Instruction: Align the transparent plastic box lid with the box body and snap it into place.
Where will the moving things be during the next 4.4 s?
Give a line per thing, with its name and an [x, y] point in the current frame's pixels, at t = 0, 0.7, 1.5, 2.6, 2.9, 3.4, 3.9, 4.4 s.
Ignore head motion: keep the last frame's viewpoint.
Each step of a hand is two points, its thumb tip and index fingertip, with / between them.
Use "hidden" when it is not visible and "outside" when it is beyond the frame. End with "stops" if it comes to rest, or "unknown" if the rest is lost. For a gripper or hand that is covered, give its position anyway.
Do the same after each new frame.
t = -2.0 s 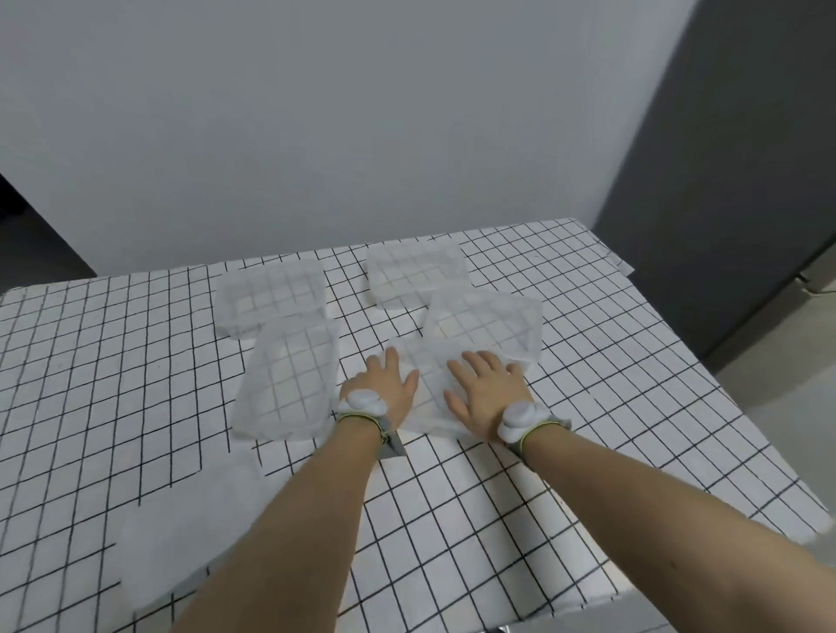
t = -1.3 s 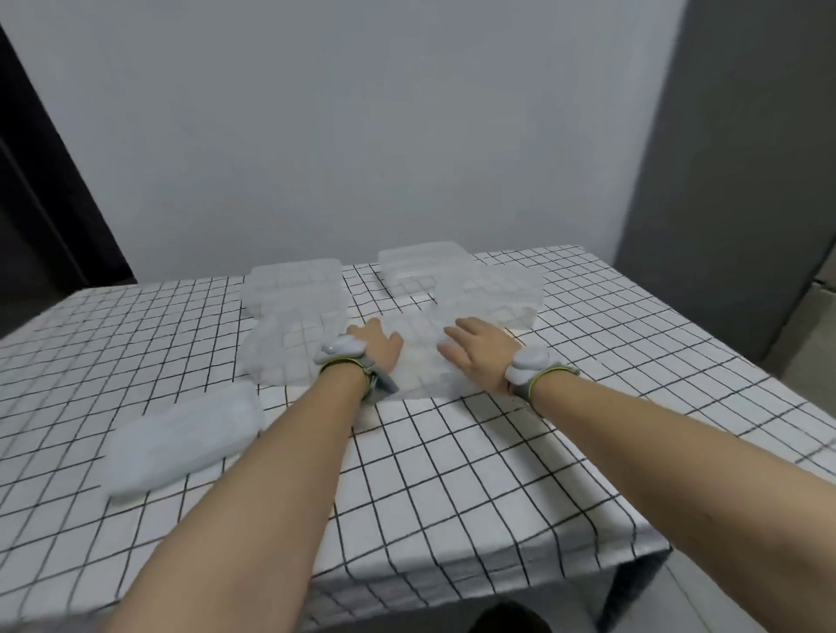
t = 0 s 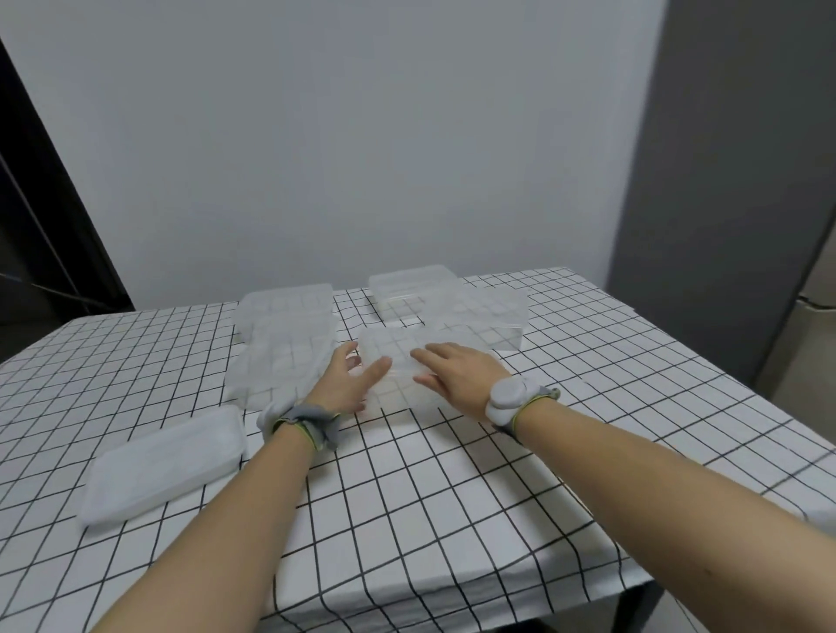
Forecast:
transparent plastic box body: [408, 373] [413, 359] [418, 366] [384, 369] [408, 340] [369, 343] [389, 387] [386, 395]
transparent plastic lid: [408, 350] [410, 335] [421, 345] [405, 346] [432, 331] [446, 332] [508, 285] [467, 316]
left hand: [399, 356]/[362, 345] [428, 380]/[370, 315] [412, 362]/[361, 325] [365, 317]/[402, 350] [454, 352]/[405, 307] [367, 329]/[342, 333] [326, 381]/[322, 391] [308, 340]/[313, 376]
right hand: [416, 374]/[418, 355] [397, 349]/[423, 340] [446, 359]/[456, 339] [437, 318]/[434, 341] [443, 323]/[447, 326] [478, 291]/[464, 310] [523, 296]/[537, 277] [504, 304]/[502, 295]

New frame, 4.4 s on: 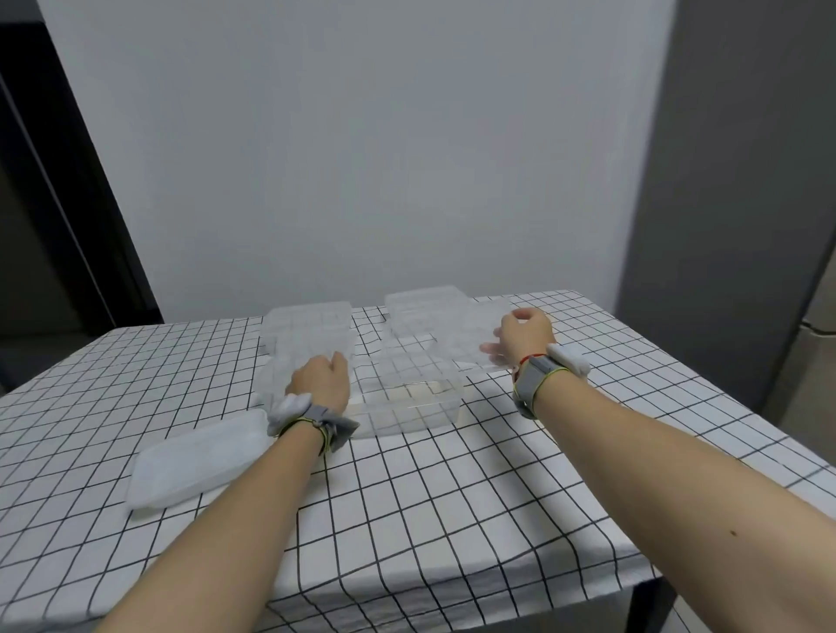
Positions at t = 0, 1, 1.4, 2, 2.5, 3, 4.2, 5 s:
transparent plastic lid: [477, 333] [633, 433] [601, 443] stops
transparent plastic box body: [470, 339] [470, 339] [470, 339] [485, 344] [504, 343] [510, 319] [469, 298] [488, 299]
transparent plastic lid: [500, 318] [500, 318] [500, 318] [496, 302] [519, 298] [534, 282] [509, 277] [532, 293]
left hand: [332, 350]/[335, 383] [588, 435]/[576, 448] [524, 375]/[516, 386] [448, 326]/[440, 336] [469, 309]/[461, 327] [477, 289]/[453, 283] [467, 268]/[472, 292] [527, 301]/[467, 266]
right hand: [510, 322]/[509, 313] [722, 414]/[715, 417] [602, 372]/[595, 362] [525, 332]/[533, 339] [558, 326]/[559, 338] [572, 313]/[570, 329] [488, 294]/[503, 300] [531, 285]/[531, 297]

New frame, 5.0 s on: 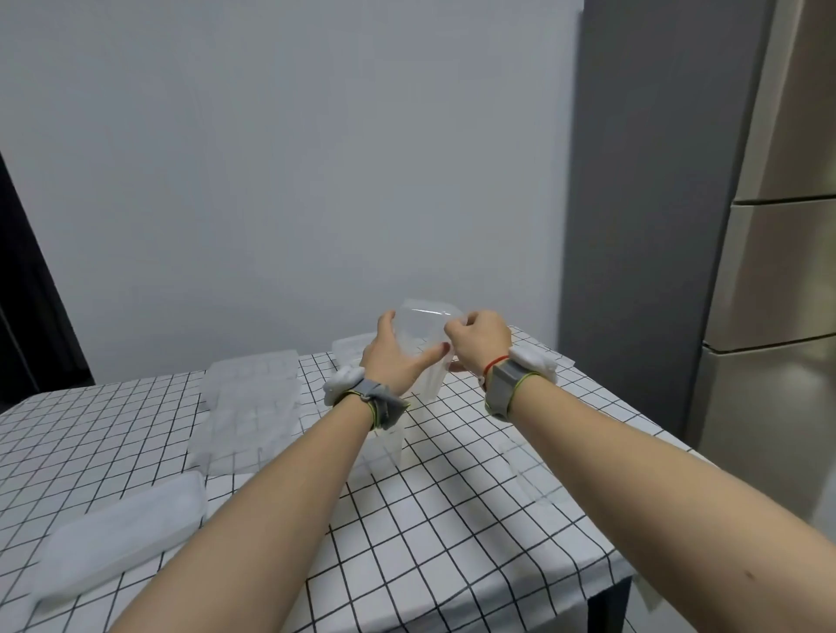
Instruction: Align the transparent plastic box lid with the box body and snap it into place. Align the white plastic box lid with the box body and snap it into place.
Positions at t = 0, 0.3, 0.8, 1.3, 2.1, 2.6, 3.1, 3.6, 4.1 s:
transparent plastic box body: [421, 342] [414, 336] [344, 340] [324, 354] [341, 406] stops
transparent plastic lid: [441, 339] [440, 336] [455, 322] [425, 329] [427, 332] [465, 365] [558, 449] stops
left hand: [450, 343]/[398, 313] [432, 343]/[384, 301] [314, 338]/[316, 345] [278, 410]/[275, 397] [309, 349]/[309, 369] [404, 373]/[407, 391] [509, 442]/[503, 441] [390, 407]/[386, 420] [92, 533]/[64, 526]
right hand: [454, 328]/[453, 340] [446, 323]/[448, 333] [476, 327]/[467, 324] [439, 340]/[433, 333] [451, 337]/[449, 333] [526, 341]/[523, 339] [604, 415]/[620, 424] [442, 389]/[432, 388] [169, 500]/[162, 481]

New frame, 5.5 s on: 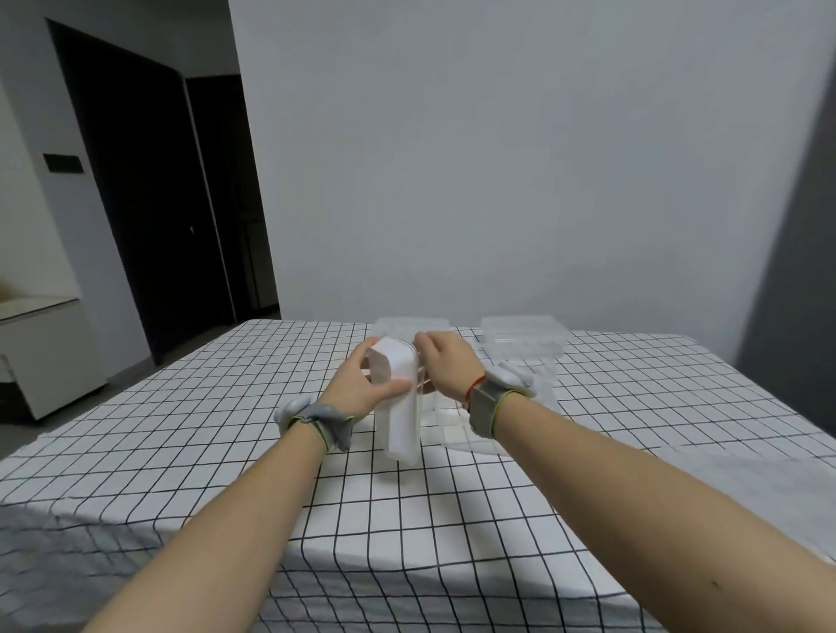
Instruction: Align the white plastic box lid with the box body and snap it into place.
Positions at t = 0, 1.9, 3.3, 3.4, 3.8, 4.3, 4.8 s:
white plastic box body: [396, 398] [379, 437] stops
clear lid of white box: [414, 395] [480, 387] [779, 493] [770, 486] stops
left hand: [415, 386]/[386, 338] [338, 415]/[313, 418] [705, 450]/[682, 447] [698, 439]/[675, 430] [479, 368]/[479, 378] [335, 409]/[324, 407] [374, 375]/[366, 381]
right hand: [420, 334]/[413, 363] [545, 360]/[544, 339] outside outside [542, 384]/[534, 384] [412, 415]/[404, 416] [429, 394]/[429, 388]

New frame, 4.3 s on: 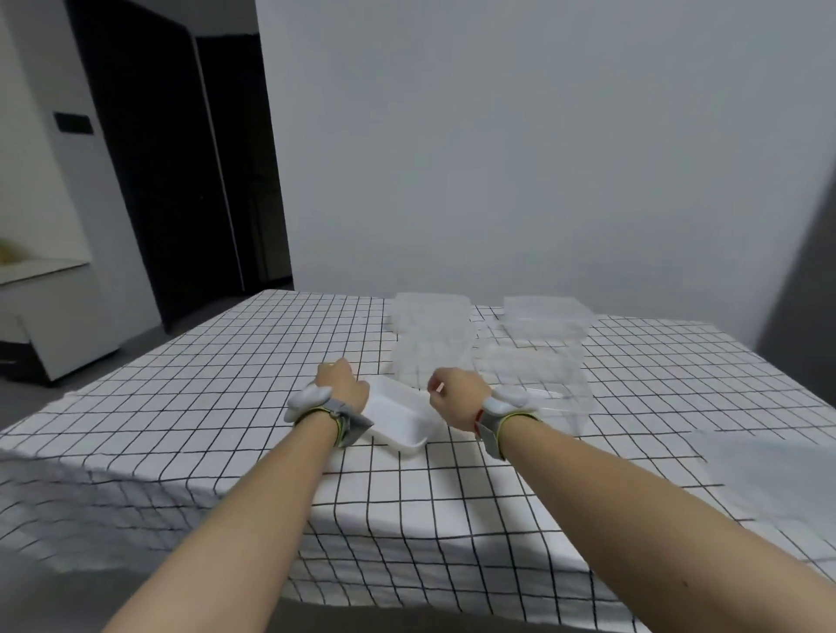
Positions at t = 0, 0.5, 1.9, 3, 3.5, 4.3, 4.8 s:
transparent plastic box body: [431, 356] [423, 355] [408, 303] [456, 286] [487, 277] [429, 326] [402, 348]
transparent plastic lid: [431, 343] [425, 340] [434, 302] [486, 285] [510, 273] [508, 290] [495, 306]
left hand: [359, 379]/[346, 377] [396, 348]/[387, 354] [424, 273]/[378, 256] [446, 254]/[457, 280] [512, 307]/[465, 251] unknown
right hand: [438, 388]/[430, 389] [451, 369]/[450, 363] [446, 244]/[437, 262] [519, 251]/[504, 280] [517, 273]/[516, 278] [549, 302]/[546, 298] [551, 295]/[552, 294]

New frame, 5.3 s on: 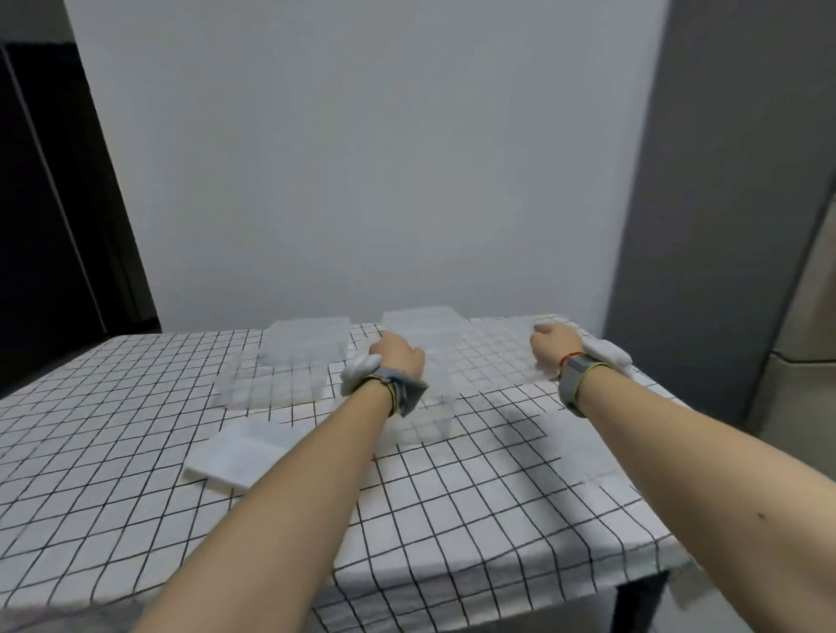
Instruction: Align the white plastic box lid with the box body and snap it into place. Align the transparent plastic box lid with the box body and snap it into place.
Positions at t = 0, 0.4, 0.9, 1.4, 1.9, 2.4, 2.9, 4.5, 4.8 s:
transparent plastic box body: [411, 420] [411, 420] [411, 420] [411, 420] [411, 420] [411, 420] [393, 419] [382, 435] [382, 435]
white plastic box body: [243, 454] [243, 454] [243, 454] [243, 454] [237, 445] [259, 417] [267, 392] stops
transparent plastic lid: [486, 355] [569, 402] [594, 434] [613, 431] [613, 431] [613, 431] [613, 431] hidden hidden
transparent plastic box with lid: [425, 325] [425, 325] [425, 325] [425, 325] [425, 325] [425, 325] [425, 325] [426, 329] [427, 300]
left hand: [414, 352]/[413, 368] [514, 421]/[524, 430] [552, 404]/[548, 412] [334, 388]/[334, 401] [207, 461]/[198, 465] [219, 414]/[192, 417] [288, 416]/[281, 430] [402, 314]/[394, 325] [403, 289]/[387, 284]
right hand: [540, 338]/[535, 332] [644, 386]/[639, 401] [649, 395]/[638, 393] [386, 378]/[372, 378] [287, 463]/[290, 462] [335, 371]/[337, 367] [429, 382]/[442, 382] [461, 320]/[465, 324] [462, 294]/[465, 302]

